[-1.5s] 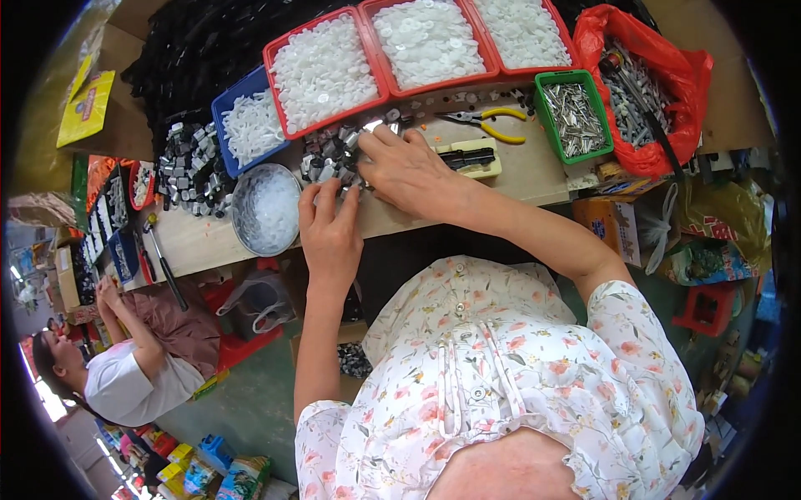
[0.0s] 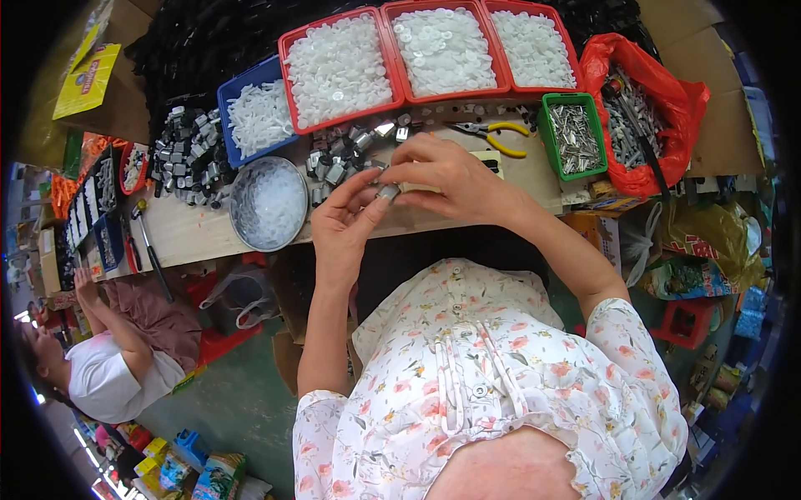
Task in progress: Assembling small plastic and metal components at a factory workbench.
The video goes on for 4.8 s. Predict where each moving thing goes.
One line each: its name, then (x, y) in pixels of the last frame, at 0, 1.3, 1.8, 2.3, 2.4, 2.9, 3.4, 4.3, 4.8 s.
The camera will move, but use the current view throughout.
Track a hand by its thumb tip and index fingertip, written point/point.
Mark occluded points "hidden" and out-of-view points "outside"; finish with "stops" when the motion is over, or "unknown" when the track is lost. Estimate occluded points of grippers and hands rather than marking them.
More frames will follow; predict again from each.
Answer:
small silver motor: (388, 192) (420, 175) stops
white plastic gear: hidden hidden hidden hidden (406, 85) (458, 152) (469, 154) (454, 174) (445, 173)
thin metal pin: hidden hidden hidden hidden (545, 123) (464, 148) (474, 153) (455, 179) hidden
left hand: (383, 200)/(375, 171) (418, 206)/(415, 177) (359, 81)/(362, 73) (375, 67)/(375, 66) (398, 87)/(398, 82) (450, 148)/(456, 146) (458, 152)/(461, 151) (458, 188)/(451, 164) (425, 196)/(413, 172)
right hand: (404, 197)/(393, 178) (496, 157)/(493, 138) (575, 134)/(577, 128) (576, 131)/(576, 124) (557, 132)/(556, 123) (473, 157)/(471, 145) (485, 164)/(482, 153) (466, 174)/(466, 164) (444, 176)/(442, 167)

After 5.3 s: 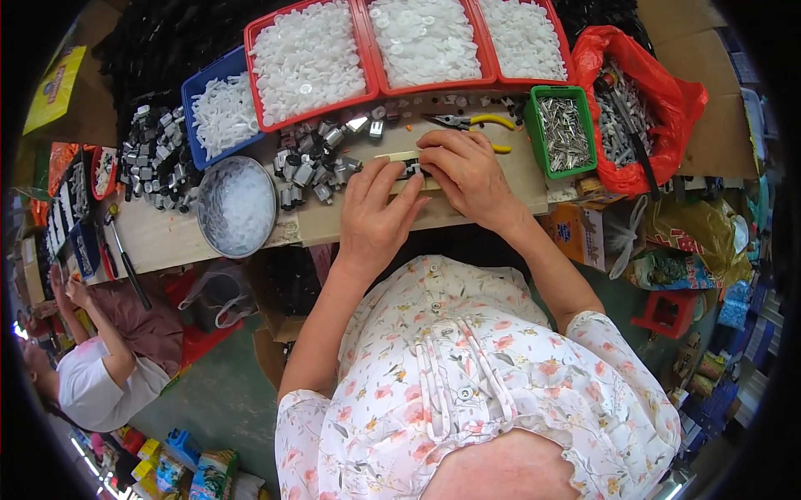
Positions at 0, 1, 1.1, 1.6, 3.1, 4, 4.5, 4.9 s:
white plastic gear: hidden hidden hidden hidden (471, 147) (438, 160) (418, 168) (416, 167)
thin metal pin: hidden hidden hidden hidden (473, 143) (438, 156) (422, 162) (423, 162)
left hand: (419, 200)/(416, 179) (420, 112)/(419, 98) (434, 77)/(436, 67) (443, 50)/(442, 47) (460, 153)/(465, 145) (413, 181)/(413, 175) (386, 192)/(384, 183) (384, 193)/(381, 186)
right hand: (430, 169)/(427, 160) (566, 126)/(569, 120) (564, 125)/(568, 120) (561, 121)/(564, 116) (480, 151)/(479, 142) (445, 174)/(446, 165) (432, 173)/(435, 166) (433, 170)/(435, 159)

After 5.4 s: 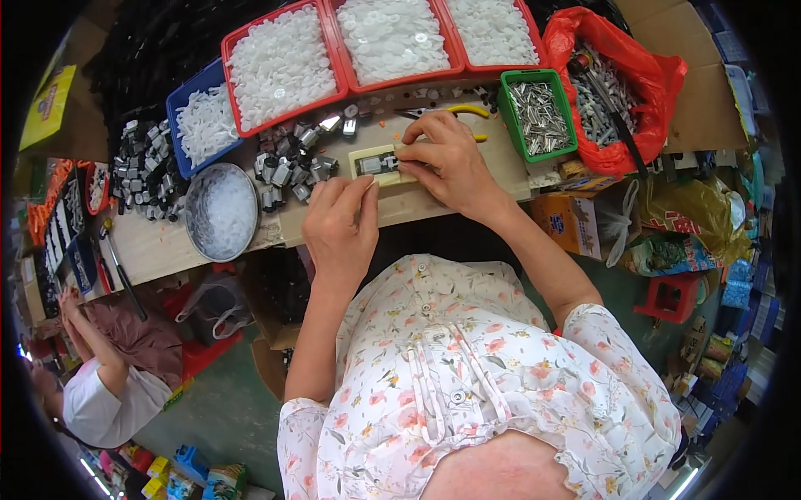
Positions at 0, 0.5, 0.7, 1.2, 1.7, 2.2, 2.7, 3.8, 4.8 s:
white plastic gear: hidden hidden hidden hidden hidden hidden (477, 89) (446, 129) (411, 155)
thin metal pin: hidden hidden hidden (539, 110) (535, 94) (510, 70) (485, 87) (449, 131) (411, 153)
left hand: (370, 189)/(367, 180) (392, 166)/(391, 158) (441, 118)/(441, 108) (479, 48)/(481, 44) (476, 34)/(474, 30) (481, 53)/(478, 50) (472, 87)/(470, 81) (452, 148)/(445, 118) (402, 177)/(388, 147)
right hand: (408, 168)/(404, 152) (538, 115)/(543, 107) (538, 112)/(540, 107) (545, 114)/(547, 108) (541, 102)/(542, 93) (518, 77)/(517, 67) (492, 99)/(492, 83) (458, 138)/(458, 126) (421, 160)/(423, 152)

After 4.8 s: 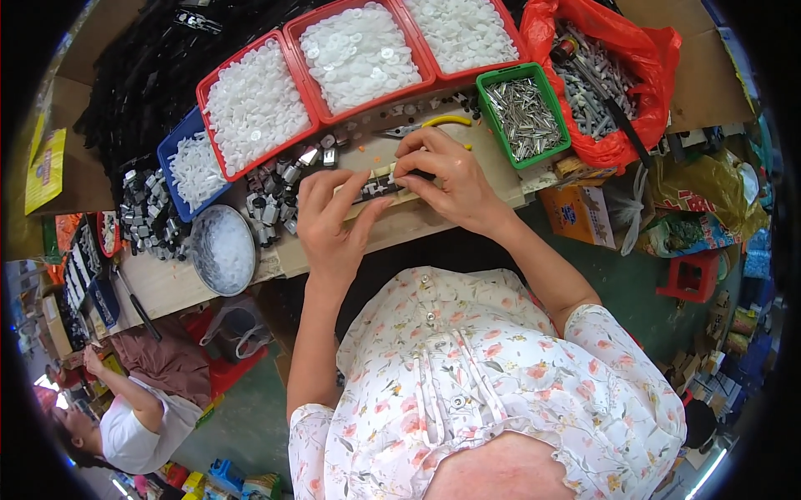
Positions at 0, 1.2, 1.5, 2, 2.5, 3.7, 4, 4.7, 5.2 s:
grey plastic tube: hidden hidden hidden hidden hidden hidden hidden (535, 82) (459, 122)
left hand: (385, 202)/(367, 175) (389, 212)/(388, 194) (389, 210)/(387, 193) (391, 211)/(389, 192) (379, 211)/(382, 191) (214, 150)/(208, 138) (204, 139)/(202, 133) (210, 216)/(207, 213) (215, 220)/(213, 214)
right hand: (403, 182)/(403, 174) (405, 184)/(394, 174) (408, 184)/(391, 175) (392, 191)/(388, 181) (569, 102)/(574, 98) (599, 91)/(600, 94) (593, 92)/(594, 94) (540, 85)/(537, 81) (473, 134)/(463, 113)

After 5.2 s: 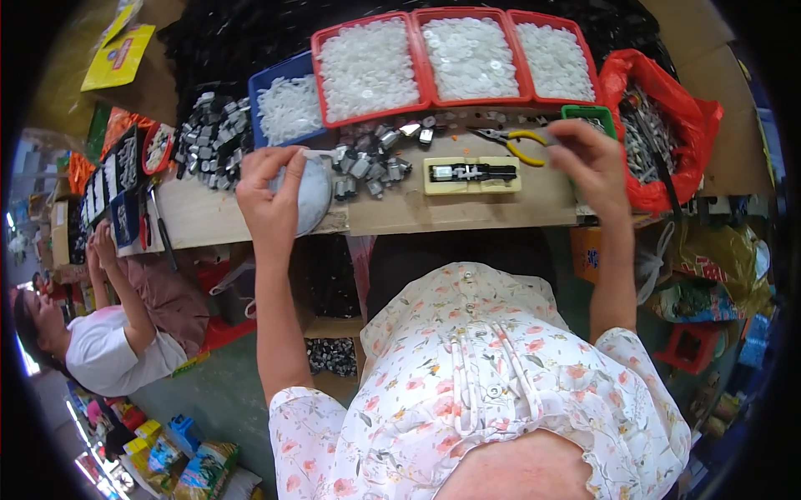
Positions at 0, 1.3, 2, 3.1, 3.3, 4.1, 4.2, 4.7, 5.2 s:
white plastic plunger: (319, 154) (439, 173) (467, 181) (469, 173) (469, 172) hidden hidden hidden hidden
grey plastic tube: (543, 137) (475, 178) (488, 184) (496, 172) (493, 171) (498, 171) stops
left hand: (302, 157)/(300, 151) (431, 175)/(431, 173) (446, 190)/(465, 168) (460, 183)/(460, 161) (462, 182)/(461, 164) (472, 179)/(479, 168) (473, 178)/(480, 167) (477, 182)/(479, 169) (470, 179)/(469, 160)
right hand: (552, 150)/(547, 131) (483, 188)/(478, 177) (492, 189)/(483, 183) (514, 186)/(513, 162) (511, 187)/(509, 165) (504, 185)/(507, 168) (505, 186)/(508, 170) (571, 34)/(566, 27) (560, 5)/(554, 2)

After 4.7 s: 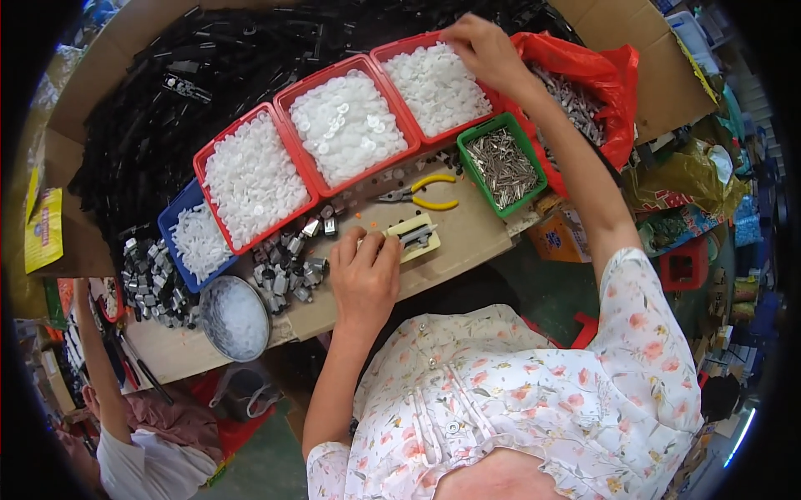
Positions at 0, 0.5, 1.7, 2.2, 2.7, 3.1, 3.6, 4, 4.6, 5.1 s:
black plastic housing cover: hidden hidden (389, 238) (379, 250) (366, 249) (393, 246) (398, 239) (383, 242) (390, 244) (399, 250)
left hand: (397, 250)/(393, 238) (388, 253)/(379, 236) (358, 243)/(356, 221) (318, 270)/(309, 255) (333, 277)/(324, 263) (387, 266)/(379, 242) (391, 259)/(379, 236) (348, 288)/(326, 274) (147, 312)/(143, 311) (132, 350)/(125, 338)
right hand: (450, 45)/(443, 39) (434, 14)/(428, 12) (413, 240)/(396, 213) (403, 253)/(392, 232) (394, 251)/(380, 231) (406, 247)/(390, 232) (405, 244)/(390, 229) (409, 234)/(396, 221) (417, 240)/(405, 223) (443, 241)/(439, 203)

